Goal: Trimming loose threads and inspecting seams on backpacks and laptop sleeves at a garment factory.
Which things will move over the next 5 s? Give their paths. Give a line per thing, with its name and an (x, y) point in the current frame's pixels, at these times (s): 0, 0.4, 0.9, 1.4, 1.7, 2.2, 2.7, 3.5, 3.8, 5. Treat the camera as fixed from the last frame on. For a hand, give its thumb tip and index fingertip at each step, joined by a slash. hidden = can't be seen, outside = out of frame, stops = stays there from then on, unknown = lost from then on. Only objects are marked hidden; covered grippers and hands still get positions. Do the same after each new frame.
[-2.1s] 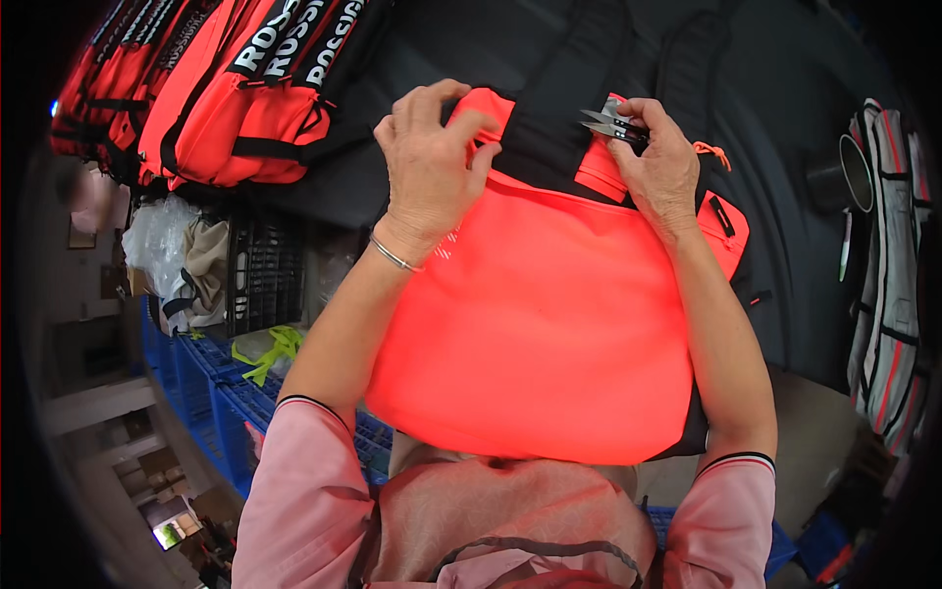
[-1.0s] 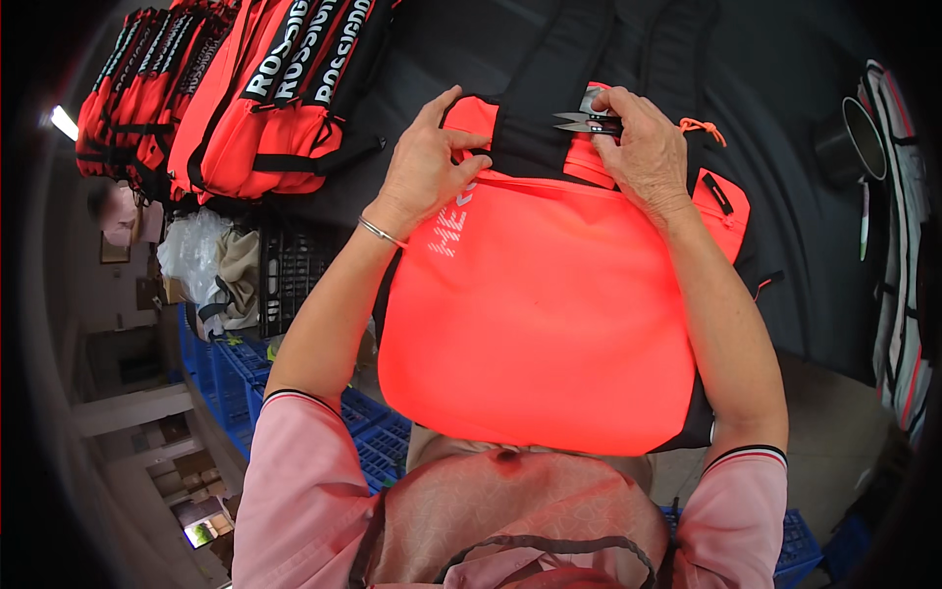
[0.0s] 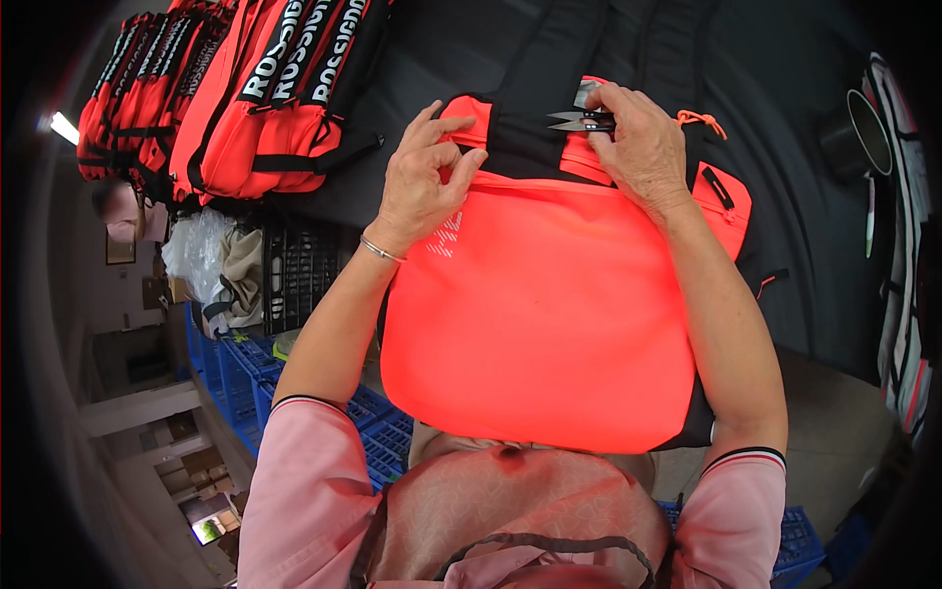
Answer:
neon orange HERO backpack: (552, 286) (552, 285) (552, 286) (549, 280) (548, 282) (550, 280) (549, 277) (554, 287) (561, 266) (573, 255)
black thread snips: (584, 122) (584, 122) (586, 120) (588, 115) (589, 114) (587, 113) (591, 113) (643, 102) (775, 115) (747, 173)
left hand: (480, 160)/(457, 172) (494, 169)/(485, 154) (457, 167)/(451, 164) (452, 176)/(454, 150) (480, 181)/(498, 168) (499, 241)/(475, 242) (473, 150)/(441, 127) (464, 163)/(465, 143) (462, 122)/(439, 97) (627, 186)/(625, 128)
right hand: (596, 126)/(599, 108) (603, 127)/(600, 106) (600, 125)/(599, 105) (601, 120)/(602, 101) (602, 117)/(602, 99) (597, 116)/(600, 101) (604, 114)/(606, 98) (613, 87)/(620, 84) (729, 88)/(738, 92) (723, 142)/(728, 159)

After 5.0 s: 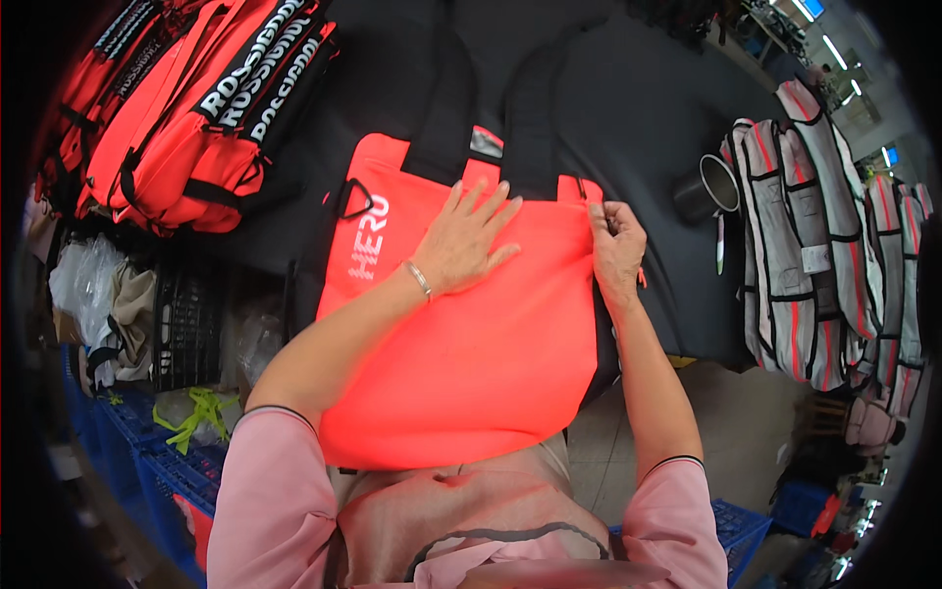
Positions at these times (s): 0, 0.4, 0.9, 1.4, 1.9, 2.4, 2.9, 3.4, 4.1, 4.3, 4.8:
neon orange HERO backpack: (468, 302) (474, 305) (469, 306) (475, 339) (468, 312) stops
black thread snips: (611, 225) (572, 114) (582, 183) (592, 277) (582, 374) (530, 315) (573, 353) (548, 369) (551, 375) (564, 373) (583, 380)
left hand: (514, 242)/(516, 196) (521, 252)/(521, 203) (441, 156)/(466, 151) (514, 200)/(511, 165) (517, 395)/(525, 372) (504, 390)/(508, 362) (510, 373)/(502, 352) (510, 372)/(513, 352) (512, 381)/(515, 361) (509, 382)/(511, 363) (500, 403)/(511, 385)
right hand: (592, 204)/(595, 217) (552, 123)/(558, 137) (557, 171)/(561, 160) (567, 275)/(574, 249) (546, 372)/(554, 352) (498, 326)/(499, 330) (578, 348)/(565, 342) (539, 373)/(554, 365) (539, 377)/(551, 371) (551, 375)/(560, 370) (568, 373)/(570, 371)

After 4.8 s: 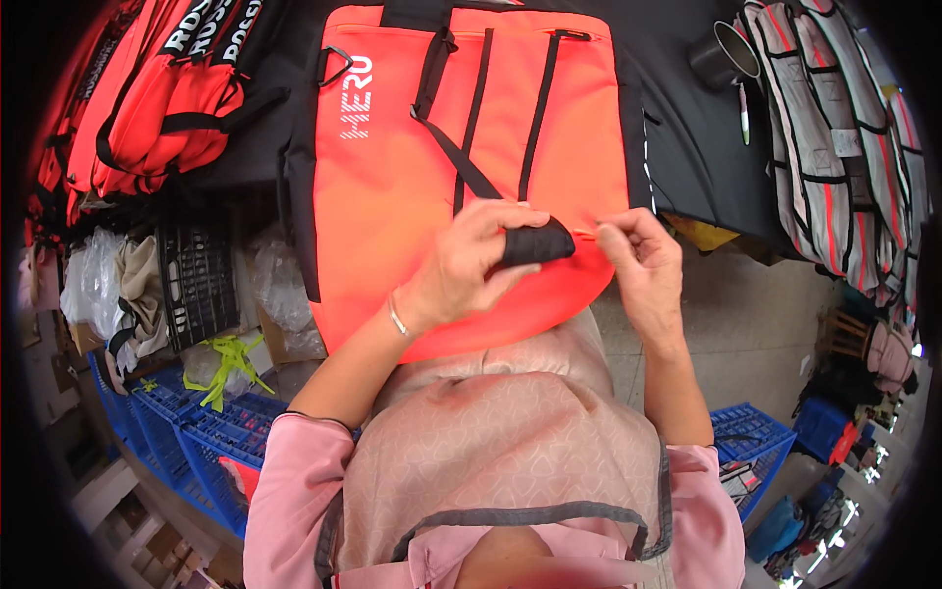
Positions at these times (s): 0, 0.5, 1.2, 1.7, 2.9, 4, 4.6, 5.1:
black thread snips: (615, 239) (599, 252) (582, 256) (571, 253) (577, 239) (589, 248) stops
left hand: (524, 271)/(535, 248) (494, 278)/(513, 267) (493, 321)/(476, 306) (508, 323)/(512, 301) (520, 299)/(485, 295) (538, 268)/(507, 263) stops
right hand: (597, 231)/(599, 230) (562, 270)/(562, 283) (529, 255)/(527, 255) (525, 252)/(540, 266) (557, 240)/(555, 222) (585, 261)/(603, 239) (588, 262)/(604, 245) (575, 251)/(576, 243)

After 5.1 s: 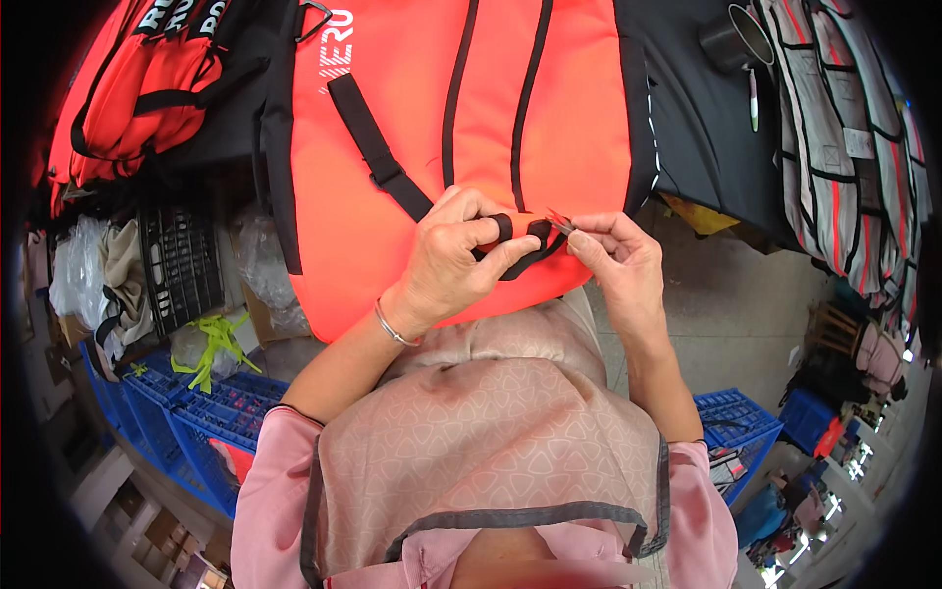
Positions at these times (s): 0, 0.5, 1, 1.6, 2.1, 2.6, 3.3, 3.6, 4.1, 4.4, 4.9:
neon orange HERO backpack: (462, 135) (462, 130) (461, 128) (460, 130) (464, 128) (464, 110) (470, 135) (461, 132) (445, 126) (438, 123) (468, 126)
black thread snips: (580, 234) (603, 232) (570, 221) (578, 230) (661, 150) (623, 9) (558, 58) outside outside outside (659, 67)
left hand: (531, 254)/(496, 247) (526, 234)/(497, 232) (526, 229)/(510, 221) (522, 233)/(514, 230) (538, 274)/(527, 244) (527, 347)/(544, 337) (411, 62)/(412, 40) (408, 62)/(399, 48) (418, 39)/(412, 17) outside (538, 52)/(541, 20)
right hand: (572, 234)/(573, 225) (589, 236)/(603, 224) (565, 229)/(584, 220) (575, 227)/(582, 223) (641, 142)/(651, 128) outside (550, 51)/(543, 32) outside outside outside (611, 37)/(618, 13)

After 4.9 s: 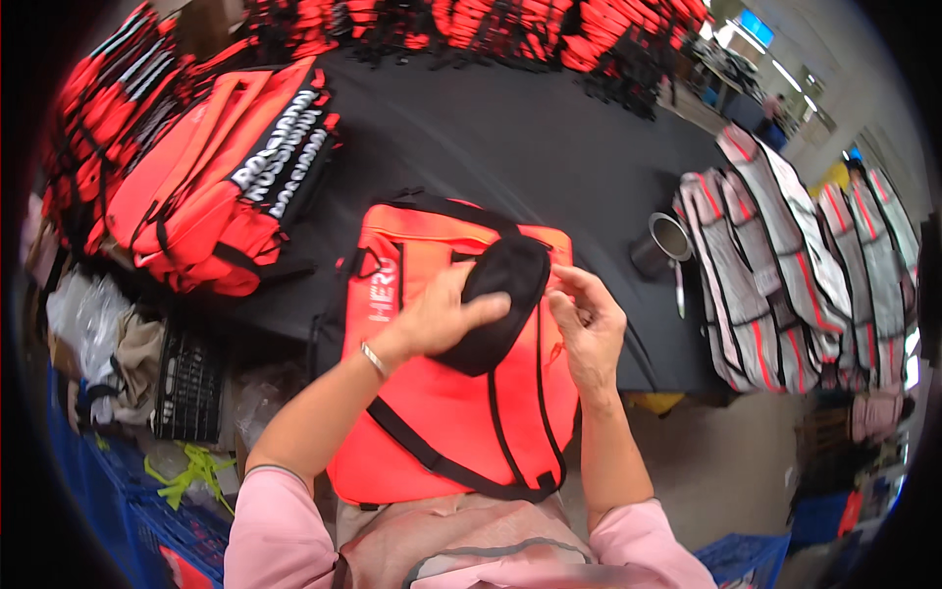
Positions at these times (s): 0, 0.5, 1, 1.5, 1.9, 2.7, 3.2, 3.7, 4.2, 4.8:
neon orange HERO backpack: (459, 356) (465, 362) (458, 355) (457, 353) (456, 353) (455, 356) (456, 355) (453, 371) stops
black thread snips: (578, 306) (538, 331) (529, 355) (526, 400) (523, 398) (526, 401) (527, 399) (573, 401) (511, 432) (530, 404)
left hand: (504, 308)/(507, 278) (488, 400)/(494, 372) (491, 411)/(478, 392) (479, 403)/(485, 389) (481, 405)/(490, 391) (480, 408)/(488, 396) (482, 411)/(490, 398) (410, 443)/(412, 424) (445, 466)/(446, 453) (465, 477)/(462, 448)
right hand: (548, 293)/(554, 272) (505, 343)/(508, 348) (527, 355)/(516, 363) (522, 401)/(527, 397) (515, 400)/(524, 396) (519, 401)/(522, 397) (519, 399)/(524, 398) (549, 410)/(571, 370) (484, 440)/(492, 436) (493, 408)/(511, 421)

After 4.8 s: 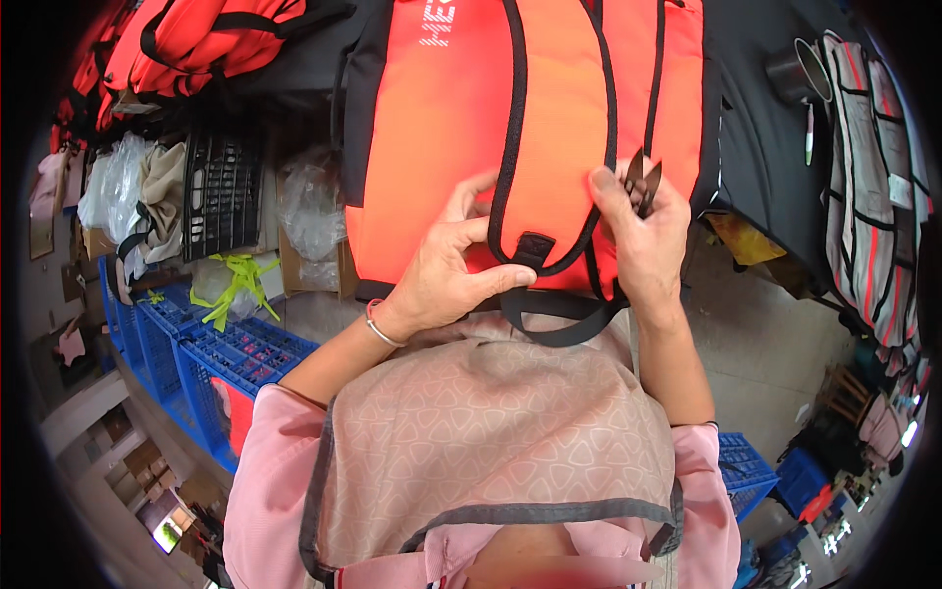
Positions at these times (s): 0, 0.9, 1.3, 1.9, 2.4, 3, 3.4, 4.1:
neon orange HERO backpack: (530, 118) (514, 88) (515, 99) (550, 98) (554, 101) (553, 93) (551, 93) (540, 115)
black thread snips: (640, 187) (580, 223) (646, 176) (676, 168) (611, 180) (652, 173) (718, 120) (631, 38)
left hand: (531, 271)/(536, 228) (552, 213)/(541, 204) (587, 197)/(573, 189) (571, 193)/(582, 165) (570, 205)/(576, 175) (549, 239)/(553, 209) (431, 200)/(398, 214) (527, 85)/(516, 21)
right hand: (589, 178)/(609, 204) (597, 215)/(576, 184) (635, 169)/(635, 162) (648, 158)/(647, 158) (609, 185)/(622, 176) (640, 169)/(644, 168) (692, 113)/(708, 105) (622, 35)/(620, 15)

